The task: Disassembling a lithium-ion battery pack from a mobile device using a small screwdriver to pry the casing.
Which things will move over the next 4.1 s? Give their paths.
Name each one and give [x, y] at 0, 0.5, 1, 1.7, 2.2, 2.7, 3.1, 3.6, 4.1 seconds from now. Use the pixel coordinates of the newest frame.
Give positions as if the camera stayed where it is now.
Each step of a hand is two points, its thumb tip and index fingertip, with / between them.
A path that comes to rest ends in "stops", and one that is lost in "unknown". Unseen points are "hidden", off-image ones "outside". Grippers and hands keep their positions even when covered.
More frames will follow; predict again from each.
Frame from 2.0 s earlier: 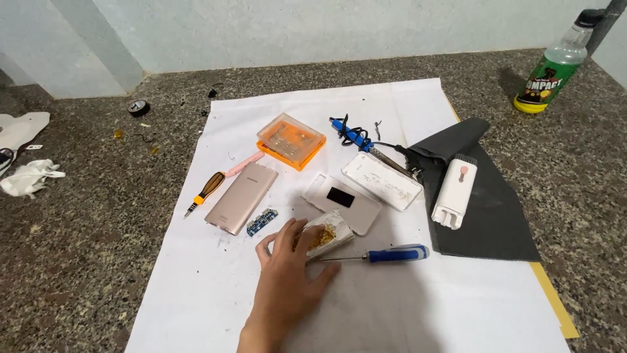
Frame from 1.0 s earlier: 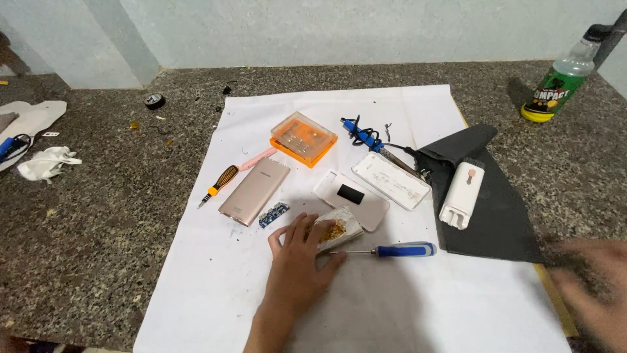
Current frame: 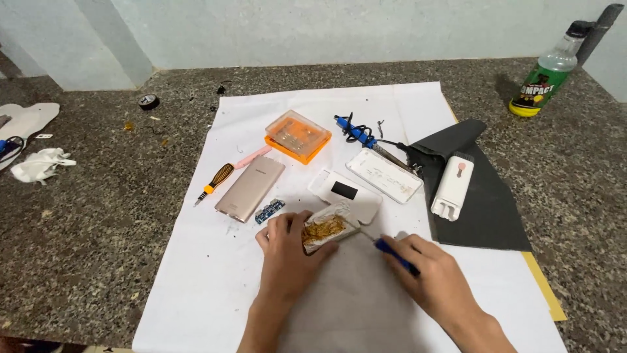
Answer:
blue-handled screwdriver: [385, 247] [379, 262] [381, 259] [382, 255] [382, 252] [387, 252] [377, 268] [376, 260] [373, 259]
left hand: [335, 242]/[310, 212] [331, 243]/[310, 210] [333, 242]/[309, 210] [334, 242]/[308, 210] [332, 239]/[309, 209] [310, 234]/[311, 208] [301, 237]/[310, 209] [321, 247]/[315, 214] [318, 244]/[316, 212]
right hand: [388, 259]/[382, 238] [382, 269]/[375, 253] [381, 270]/[377, 254] [384, 265]/[381, 250] [384, 264]/[385, 247] [391, 261]/[387, 252] [378, 279]/[379, 257] [381, 272]/[379, 263] [376, 267]/[372, 260]

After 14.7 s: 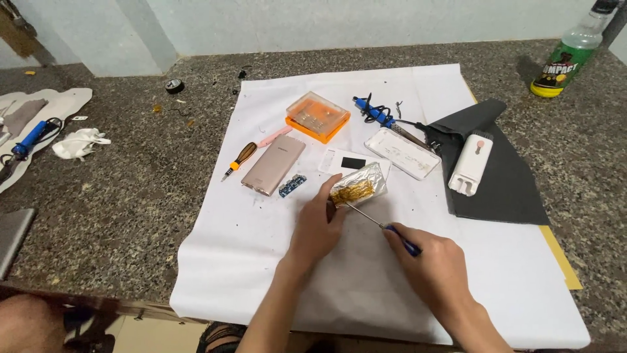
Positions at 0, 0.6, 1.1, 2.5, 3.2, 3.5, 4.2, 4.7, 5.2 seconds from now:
left hand: [344, 209]/[341, 176] [341, 211]/[344, 175] [342, 210]/[343, 175] [339, 213]/[344, 176] [346, 211]/[346, 178] [343, 204]/[341, 181] [336, 199]/[335, 179] [334, 203]/[334, 187] [336, 203]/[341, 189]

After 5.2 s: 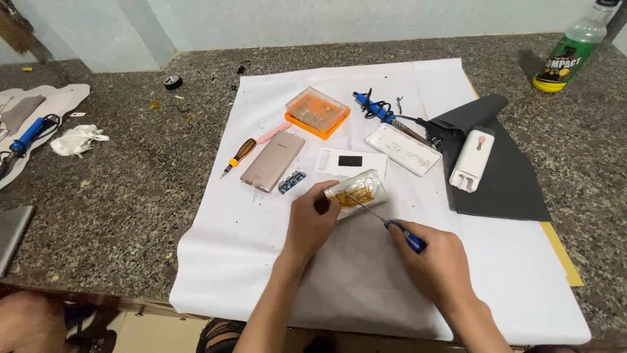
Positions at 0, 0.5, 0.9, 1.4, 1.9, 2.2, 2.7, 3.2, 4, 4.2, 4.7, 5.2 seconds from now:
silver battery pack with amber tape: [355, 193] [347, 193] [349, 195] [345, 188] [345, 190] [340, 188] [336, 187] [336, 184] [342, 192] [344, 192] [341, 202] [348, 211]
blue-handled screwdriver: [391, 226] [407, 214] [406, 212] [401, 214] [404, 209] [402, 215] [395, 219] [388, 224] [384, 225] [388, 223] [395, 218] [402, 211]
left hand: [334, 200]/[340, 186] [331, 203]/[333, 187] [333, 196]/[333, 182] [335, 195]/[322, 170] [329, 193]/[326, 182] [325, 192]/[322, 180] [327, 190]/[319, 181] [320, 185]/[317, 175] [321, 192]/[327, 183] [320, 197]/[329, 184] [316, 209]/[332, 195] [319, 227]/[334, 201]
right hand: [393, 230]/[391, 228] [411, 224]/[408, 216] [413, 225]/[409, 217] [408, 227]/[403, 220] [411, 226]/[410, 214] [410, 226]/[403, 215] [404, 229]/[396, 222] [400, 234]/[391, 227] [393, 238]/[386, 225] [394, 235]/[388, 223] [404, 228]/[398, 220] [407, 222]/[403, 212]

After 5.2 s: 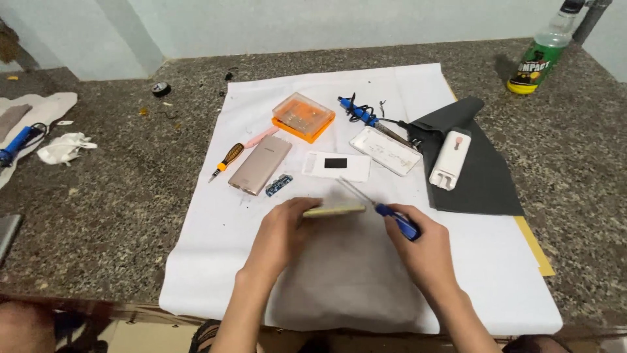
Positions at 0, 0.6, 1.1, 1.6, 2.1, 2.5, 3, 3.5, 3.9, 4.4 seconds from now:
silver battery pack with amber tape: [333, 211] [330, 205] [310, 187] [320, 197] [324, 194] [328, 197] [327, 195] [325, 210] [326, 211] [331, 214]
blue-handled screwdriver: [383, 210] [384, 214] [370, 225] [370, 226] [377, 221] [379, 225] [376, 220] [377, 216] [369, 228] [379, 248]
left hand: [305, 227]/[319, 202] [309, 230]/[323, 192] [299, 189]/[297, 188] [301, 193]/[301, 193] [326, 217]/[311, 185] [329, 220]/[316, 186] [317, 216]/[323, 182] [290, 227]/[312, 205] [303, 228]/[317, 189] [341, 230]/[327, 196]
right hand: [388, 220]/[384, 211] [388, 225]/[389, 218] [380, 232]/[377, 226] [379, 231]/[377, 229] [387, 222]/[389, 216] [392, 224]/[392, 229] [385, 226]/[388, 226] [385, 227]/[387, 218] [374, 241]/[375, 232] [383, 265]/[370, 237]

